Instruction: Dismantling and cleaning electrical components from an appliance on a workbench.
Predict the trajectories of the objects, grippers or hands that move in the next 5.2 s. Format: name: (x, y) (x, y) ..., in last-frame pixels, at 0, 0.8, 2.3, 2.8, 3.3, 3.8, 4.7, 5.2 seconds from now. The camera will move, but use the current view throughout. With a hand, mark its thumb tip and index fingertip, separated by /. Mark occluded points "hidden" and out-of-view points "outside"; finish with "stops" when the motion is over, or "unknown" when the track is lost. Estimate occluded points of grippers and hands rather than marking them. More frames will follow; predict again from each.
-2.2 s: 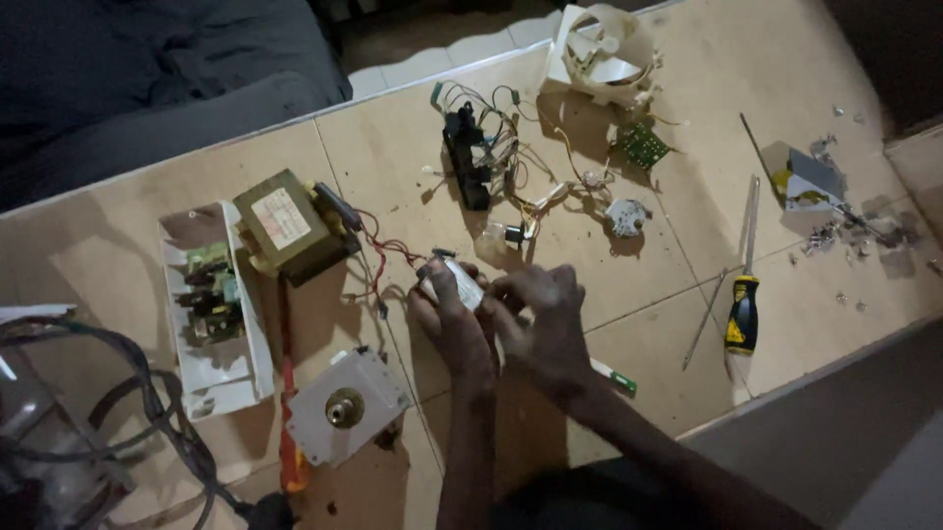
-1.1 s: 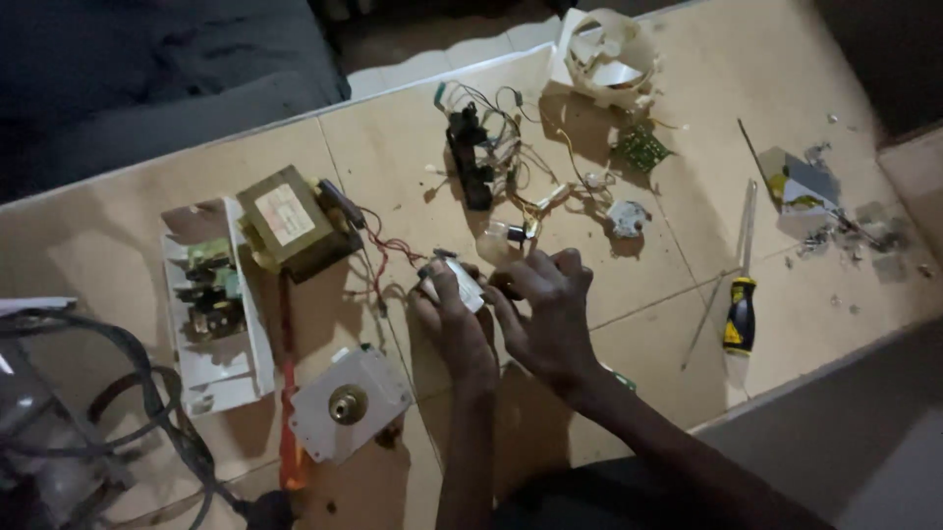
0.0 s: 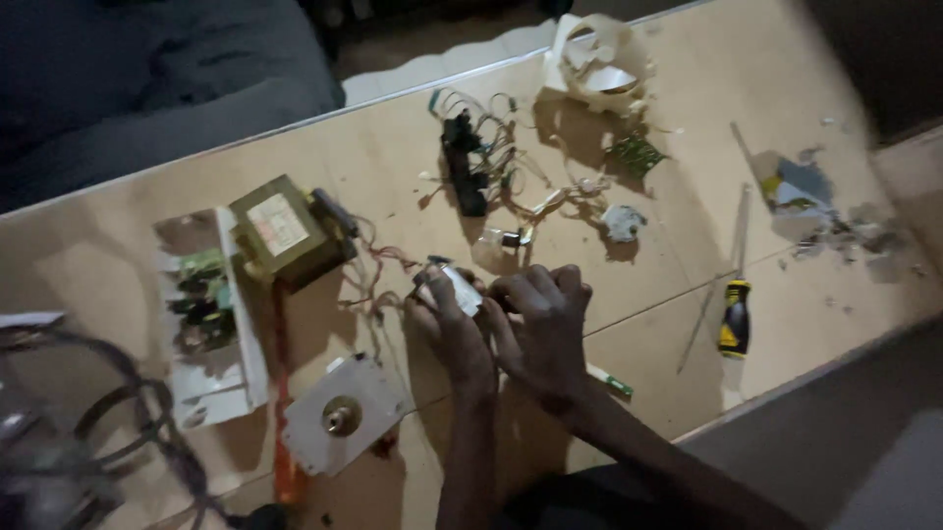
silver capacitor with white label: (457, 289) (448, 288) (454, 286) (453, 295) (454, 284) (459, 280) (442, 272) (468, 296)
left hand: (428, 269)/(441, 273) (424, 271)/(437, 270) (419, 276)/(444, 266) (422, 280)/(436, 274) (416, 283)/(432, 275) (415, 277)/(456, 263) (413, 284)/(438, 269) (399, 307)/(411, 270)
right hand: (484, 306)/(492, 293) (488, 300)/(498, 291) (482, 302)/(488, 291) (481, 307)/(484, 296) (469, 304)/(473, 293) (485, 300)/(492, 284) (457, 291)/(459, 281) (459, 286)/(440, 280)

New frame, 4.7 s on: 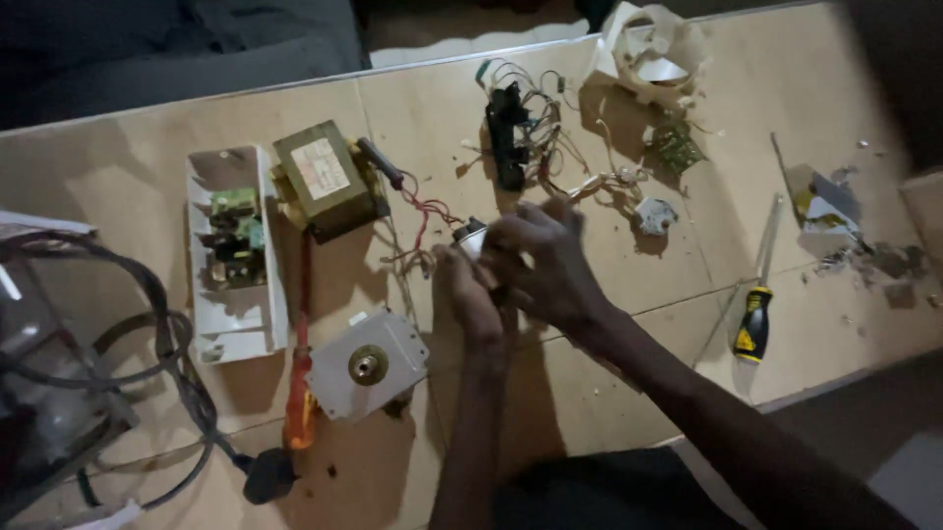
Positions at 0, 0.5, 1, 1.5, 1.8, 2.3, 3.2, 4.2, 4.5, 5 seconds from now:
silver capacitor with white label: (474, 247) (493, 276) (469, 262) (461, 260) (475, 277) (461, 277) (461, 291) (458, 275) (456, 277) (452, 281)
left hand: (444, 256)/(470, 244) (422, 280)/(440, 244) (400, 271)/(453, 231) (402, 267)/(421, 245) (444, 263)/(470, 249) (431, 265)/(441, 254) (412, 269)/(439, 255) (398, 267)/(422, 250) (406, 264)/(438, 252) (395, 263)/(424, 252)
right hand: (498, 262)/(501, 251) (499, 258)/(481, 250) (474, 266)/(457, 264) (461, 225)/(456, 221) (478, 242)/(473, 236) (461, 265)/(456, 253) (459, 259)/(449, 249) (463, 231)/(458, 225) (467, 266)/(444, 263) (466, 230)/(461, 225)

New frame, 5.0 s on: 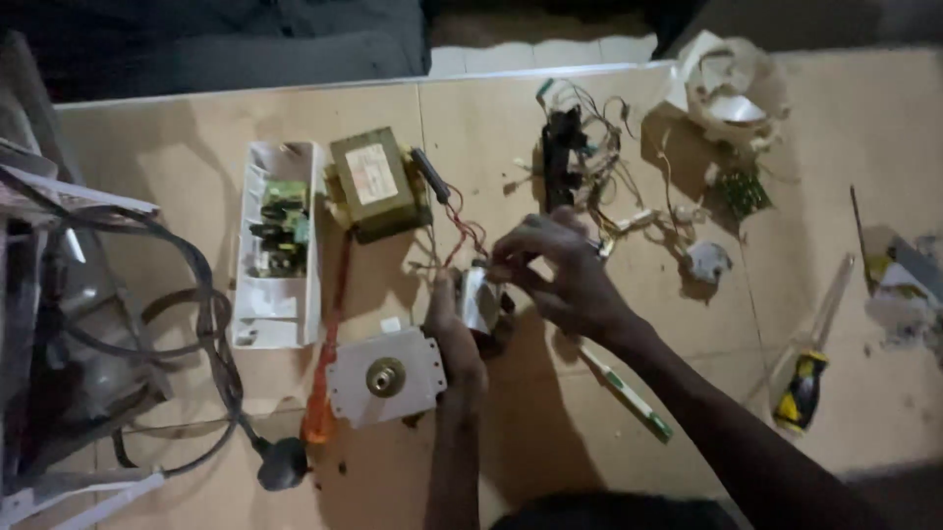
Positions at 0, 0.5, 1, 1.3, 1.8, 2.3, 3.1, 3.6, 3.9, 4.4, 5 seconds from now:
silver capacitor with white label: (480, 299) (471, 309) (467, 305) (478, 309) (457, 310) (455, 309) (508, 302) stops
small flat metal blade: hidden hidden hidden hidden hidden hidden (699, 367) (655, 403) (700, 411) (726, 375) (674, 379)
left hand: (426, 274)/(456, 265) (434, 276)/(459, 268) (423, 276)/(461, 278) (412, 291)/(440, 277) (400, 290)/(404, 270) (410, 305)/(435, 291) (495, 385)/(510, 371) (647, 397)/(647, 393) (581, 355)/(581, 356) (635, 387)/(630, 382) (586, 387)/(564, 402)
right hand: (501, 254)/(497, 249) (492, 305)/(480, 274) (481, 300)/(484, 288) (514, 277)/(505, 258) (483, 297)/(466, 278) (482, 326)/(472, 307) (710, 370)/(704, 363) (657, 407)/(663, 391) (709, 400)/(712, 390) (746, 370)/(736, 359) (691, 381)/(684, 372)

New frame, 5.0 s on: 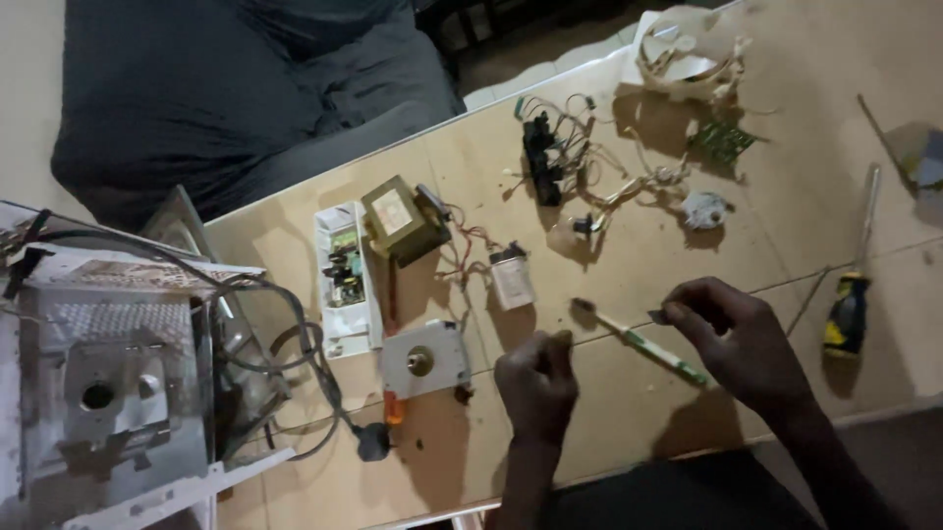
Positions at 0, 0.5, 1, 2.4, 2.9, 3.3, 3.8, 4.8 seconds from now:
small flat metal blade: (659, 315) (635, 317) (609, 319) hidden hidden hidden hidden hidden
left hand: (572, 333)/(560, 350) (553, 390)/(550, 368) (537, 306)/(497, 253) (530, 285)/(496, 251) (529, 285)/(499, 257) (530, 295)/(499, 254) (520, 275)/(494, 249) (517, 278)/(498, 255)
right hand: (670, 312)/(671, 307) (678, 381)/(678, 379) (620, 320)/(626, 312) (533, 287)/(543, 282) (528, 279)/(538, 275) (515, 265)/(526, 262) (524, 276)/(536, 278) (517, 259)/(527, 257)

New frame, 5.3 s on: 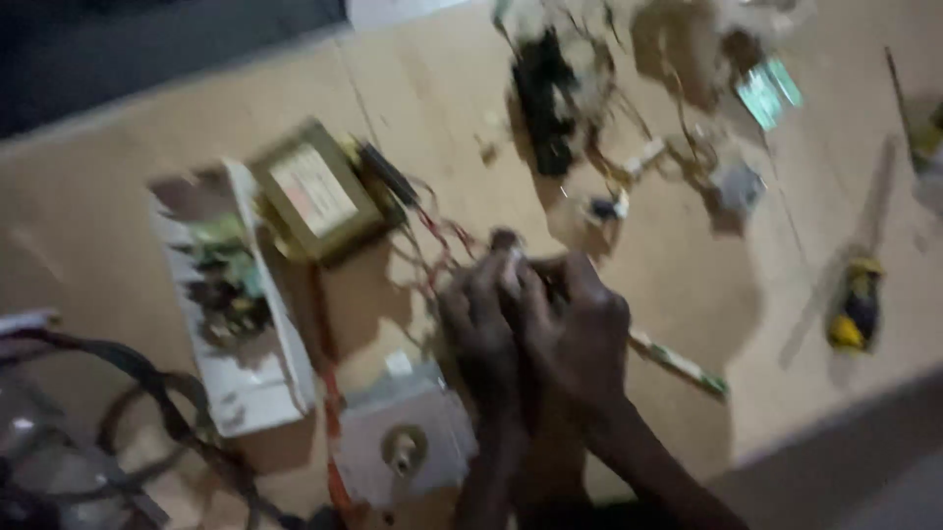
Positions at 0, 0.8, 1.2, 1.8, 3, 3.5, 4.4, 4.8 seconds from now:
silver capacitor with white label: (511, 280) (535, 293) (530, 282) (527, 286) (532, 292) stops
small flat metal blade: hidden (594, 314) (602, 299) (596, 304) (600, 323) (616, 334) (620, 321) (610, 311)
left hand: (519, 279)/(496, 254) (541, 295)/(499, 265) (553, 297)/(510, 260) (553, 306)/(508, 265) (554, 308)/(508, 267) (549, 294)/(507, 253) (556, 300)/(507, 255) (557, 302)/(506, 258)
right hand: (523, 262)/(540, 255) (563, 289)/(571, 286) (568, 283)/(571, 279) (563, 288)/(566, 284) (560, 294)/(561, 293) (559, 290)/(560, 289) (576, 297)/(568, 301) (571, 285)/(563, 289)

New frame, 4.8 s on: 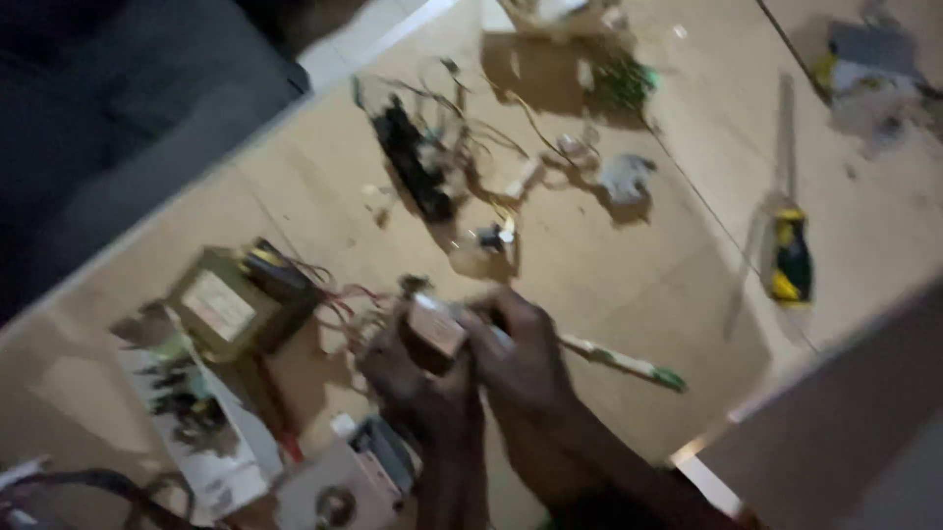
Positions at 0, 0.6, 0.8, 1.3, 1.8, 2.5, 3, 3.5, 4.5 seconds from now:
small flat metal blade: (494, 333) (548, 320) (567, 315) (615, 304) (622, 295) (631, 283) (664, 257) stops
green and white toothbrush: (610, 358) (610, 358) (610, 358) (610, 358) (610, 358) (610, 358) (610, 358) (610, 358) (670, 282)
left hand: (464, 329)/(398, 305) (460, 335)/(392, 312) (447, 339)/(386, 318) (482, 380)/(400, 356) (561, 424)/(549, 414) (553, 402)/(552, 401) (612, 312)/(610, 285) (627, 332)/(602, 275) (408, 477)/(308, 473)
right hand: (465, 313)/(464, 317) (463, 336)/(473, 330) (457, 349)/(464, 339) (628, 320)/(627, 310) (595, 450)/(594, 436) (663, 284)/(653, 263) (668, 437)/(629, 378) (731, 326)/(647, 294) (706, 293)/(694, 280)

